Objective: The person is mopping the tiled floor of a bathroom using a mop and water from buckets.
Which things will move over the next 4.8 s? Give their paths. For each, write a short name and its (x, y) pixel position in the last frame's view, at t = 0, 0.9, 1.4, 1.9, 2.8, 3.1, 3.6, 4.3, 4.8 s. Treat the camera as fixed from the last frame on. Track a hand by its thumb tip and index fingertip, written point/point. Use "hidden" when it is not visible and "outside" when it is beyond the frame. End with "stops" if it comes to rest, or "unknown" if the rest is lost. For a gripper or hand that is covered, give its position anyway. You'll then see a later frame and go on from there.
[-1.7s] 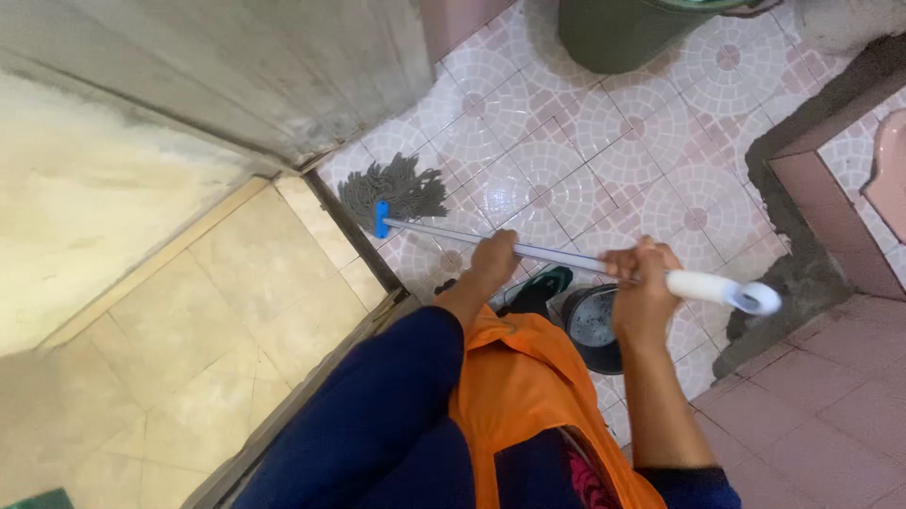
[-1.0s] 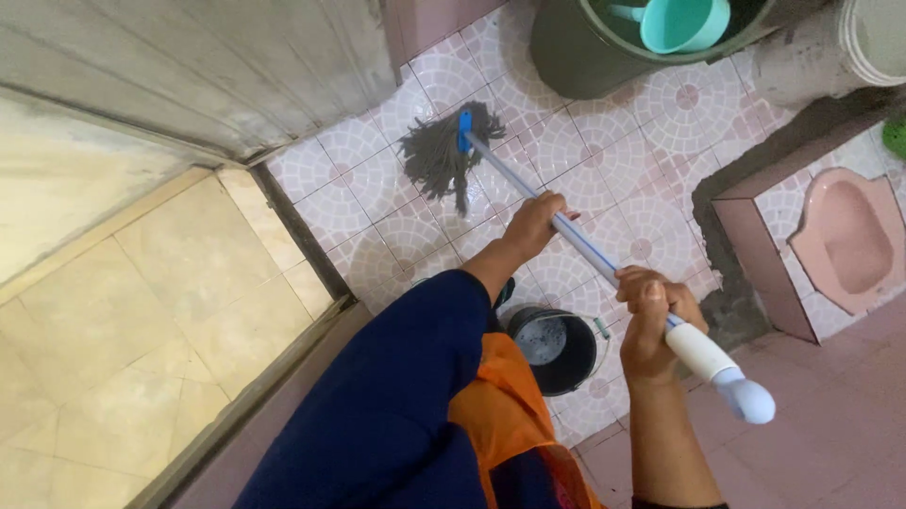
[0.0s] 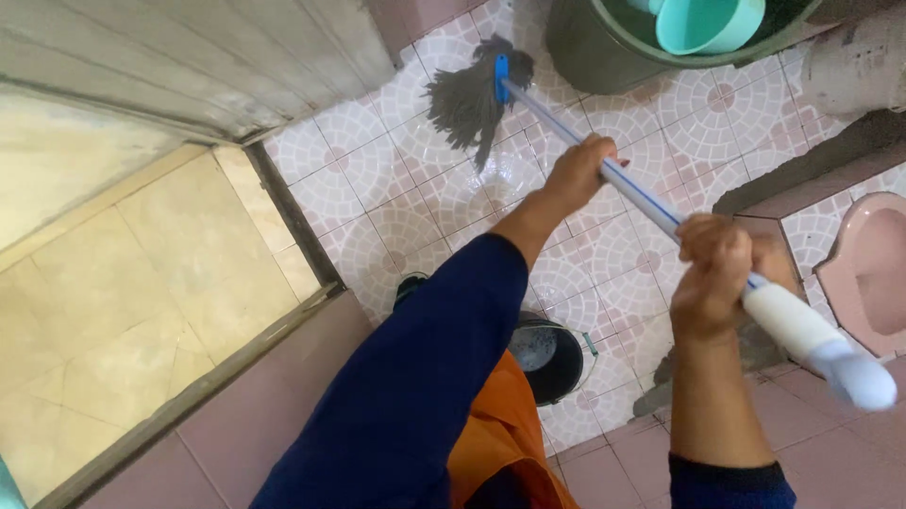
string mop with pale blue handle: (613, 173) (450, 205) (383, 254) (531, 248) (494, 317) (434, 337) (483, 369) (549, 158) (650, 22)
left hand: (627, 170)/(614, 167) (473, 202)/(465, 188) (414, 243)/(403, 225) (542, 236)/(542, 224) (505, 312)/(498, 298) (448, 318)/(448, 301) (508, 331)/(526, 317) (544, 163)/(551, 157) (631, 69)/(631, 45)
right hand: (742, 242)/(730, 260) (548, 217)/(551, 252) (433, 287)/(443, 318) (652, 313)/(644, 344) (640, 373)/(626, 387) (556, 409)/(538, 434) outside (612, 214)/(603, 226) outside/(829, 28)

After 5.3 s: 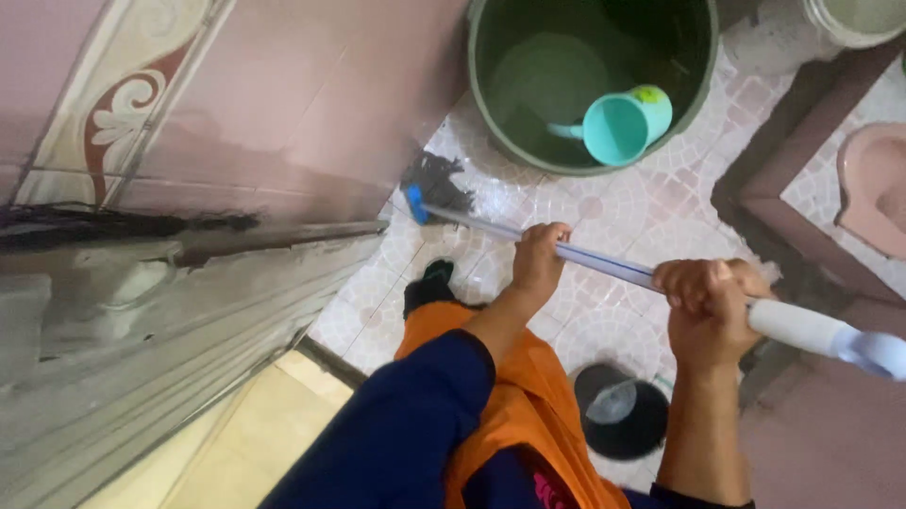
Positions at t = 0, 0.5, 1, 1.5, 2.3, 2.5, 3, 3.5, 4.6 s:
string mop with pale blue handle: (569, 252) (522, 222) (567, 293) (741, 357) (637, 370) (559, 349) (593, 353) (770, 349) (827, 222)
left hand: (562, 243)/(567, 231) (534, 220)/(542, 209) (570, 283)/(576, 276) (715, 343)/(729, 340) (627, 363)/(630, 349) (547, 334)/(557, 325) (567, 331)/(591, 323) (729, 324)/(750, 324) (767, 221)/(773, 214)
right hand: (721, 268)/(711, 309) (592, 274)/(587, 307) (683, 348)/(671, 391) outside (799, 487)/outside (687, 443)/(662, 462) (731, 468)/(700, 485) outside/(872, 505) outside

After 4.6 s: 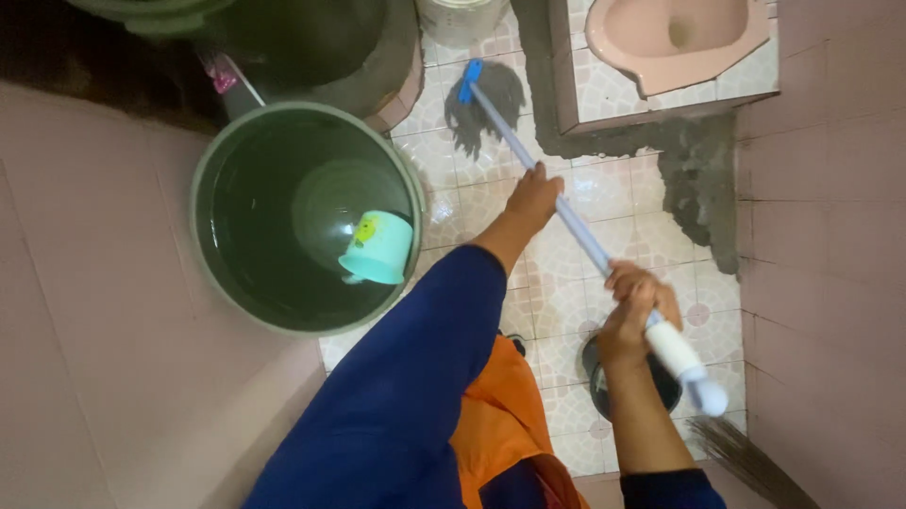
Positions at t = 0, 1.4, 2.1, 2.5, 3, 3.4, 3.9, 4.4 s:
string mop with pale blue handle: (565, 211) (594, 167) (643, 400) (689, 390) (644, 373) (541, 314) (641, 392) (663, 457)
left hand: (556, 197)/(556, 188) (584, 173)/(589, 152) (613, 376)/(632, 377) (657, 366)/(673, 372) (616, 368)/(623, 354) (518, 305)/(528, 287) (615, 369)/(628, 365) (651, 440)/(652, 429)
right hand: (643, 289)/(632, 297) (706, 213)/(688, 237) outside outside outside (655, 411)/(642, 418) outside outside

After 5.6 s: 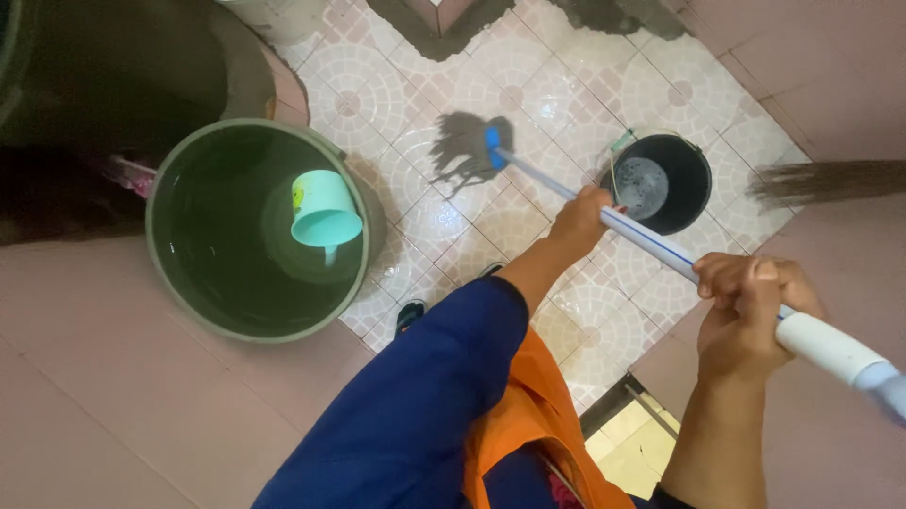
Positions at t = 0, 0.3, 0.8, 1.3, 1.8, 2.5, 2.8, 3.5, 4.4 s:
string mop with pale blue handle: (613, 219) (622, 251) (515, 326) (534, 333) (614, 250) (627, 225) (659, 205) (517, 224) (584, 377)
left hand: (621, 211)/(614, 207) (637, 245)/(625, 236) (525, 315)/(520, 301) (562, 322)/(554, 303) (603, 245)/(609, 238) (621, 217)/(622, 216) (660, 205)/(656, 204) (529, 228)/(530, 215) (599, 359)/(583, 350)
right hand: (762, 266)/(738, 298) (744, 313)/(722, 340) (626, 417)/(609, 431) (544, 447)/(540, 451) (645, 304)/(633, 320) (639, 257)/(631, 271) (688, 242)/(673, 247) (591, 261)/(583, 283) (636, 492)/outside

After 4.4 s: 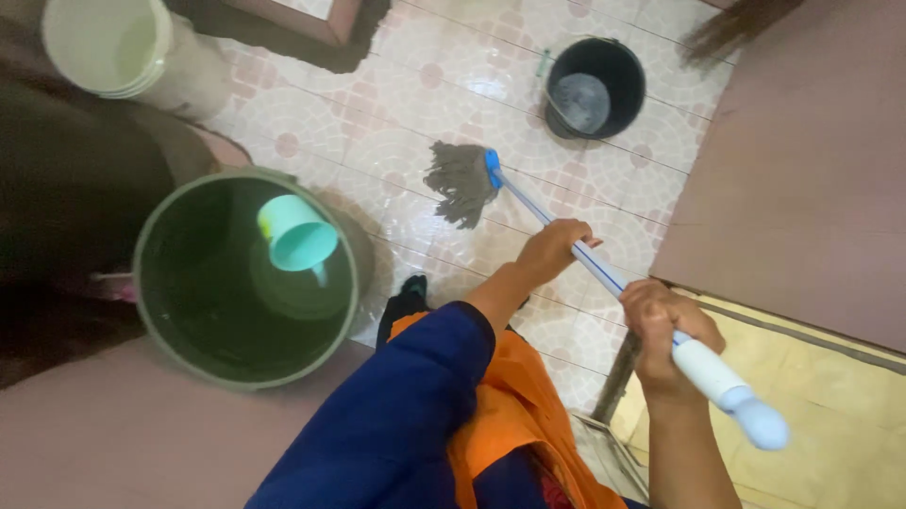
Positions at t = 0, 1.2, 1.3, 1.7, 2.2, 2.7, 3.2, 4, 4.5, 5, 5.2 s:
string mop with pale blue handle: (583, 252) (523, 269) (509, 283) (527, 325) (683, 369) (619, 335) (515, 310) (510, 293) (533, 236) (489, 296) (518, 332)
left hand: (599, 244)/(581, 245) (527, 259)/(524, 253) (515, 271)/(511, 264) (531, 310)/(529, 296) (667, 356)/(681, 348) (608, 325)/(612, 319) (518, 301)/(520, 291) (499, 280)/(504, 268) (527, 230)/(528, 215) (493, 294)/(483, 279) (515, 324)/(505, 308)
right hand: (656, 301)/(653, 329) (599, 293)/(596, 320) (591, 307)/(586, 332) (632, 401)/(618, 428) outside (733, 431)/(755, 454) (627, 376)/(649, 384) (583, 385)/(609, 394) (632, 298)/(653, 305) (584, 336)/(601, 337) (623, 395)/(640, 399)

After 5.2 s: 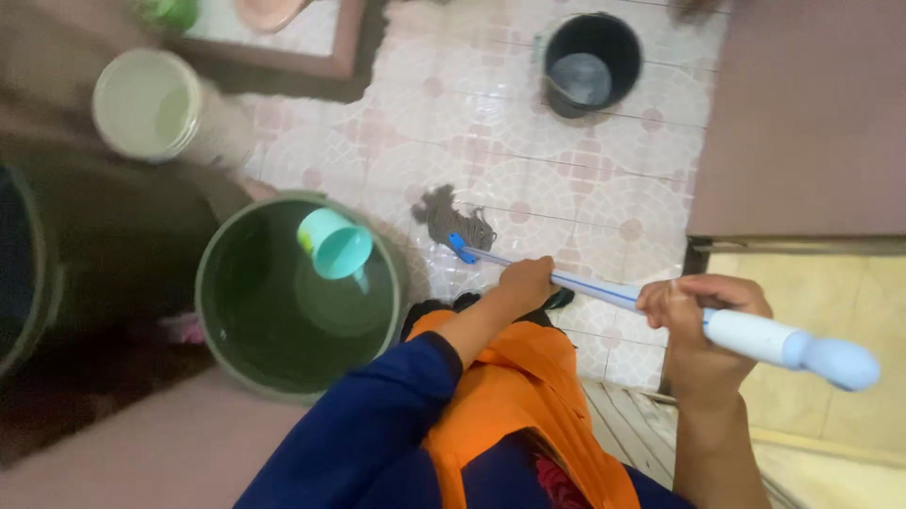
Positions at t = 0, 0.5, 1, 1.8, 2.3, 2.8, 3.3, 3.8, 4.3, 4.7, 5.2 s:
string mop with pale blue handle: (562, 280) (705, 257) (775, 268) (817, 161) (843, 42) (812, 125) (788, 304) (769, 277) (785, 112) (770, 83) (755, 238)
left hand: (558, 287)/(545, 274) (666, 260)/(668, 248) (721, 268)/(719, 260) (747, 199)/(752, 191) (763, 101)/(773, 90) (733, 157)/(744, 154) (724, 313)/(721, 304) (708, 295)/(705, 283) (720, 146)/(715, 140) (694, 120)/(698, 114) (691, 257)/(693, 248)
right hand: (680, 290)/(699, 287) (805, 315)/(830, 314) outside outside outside outside outside outside outside outside (877, 289)/(879, 289)

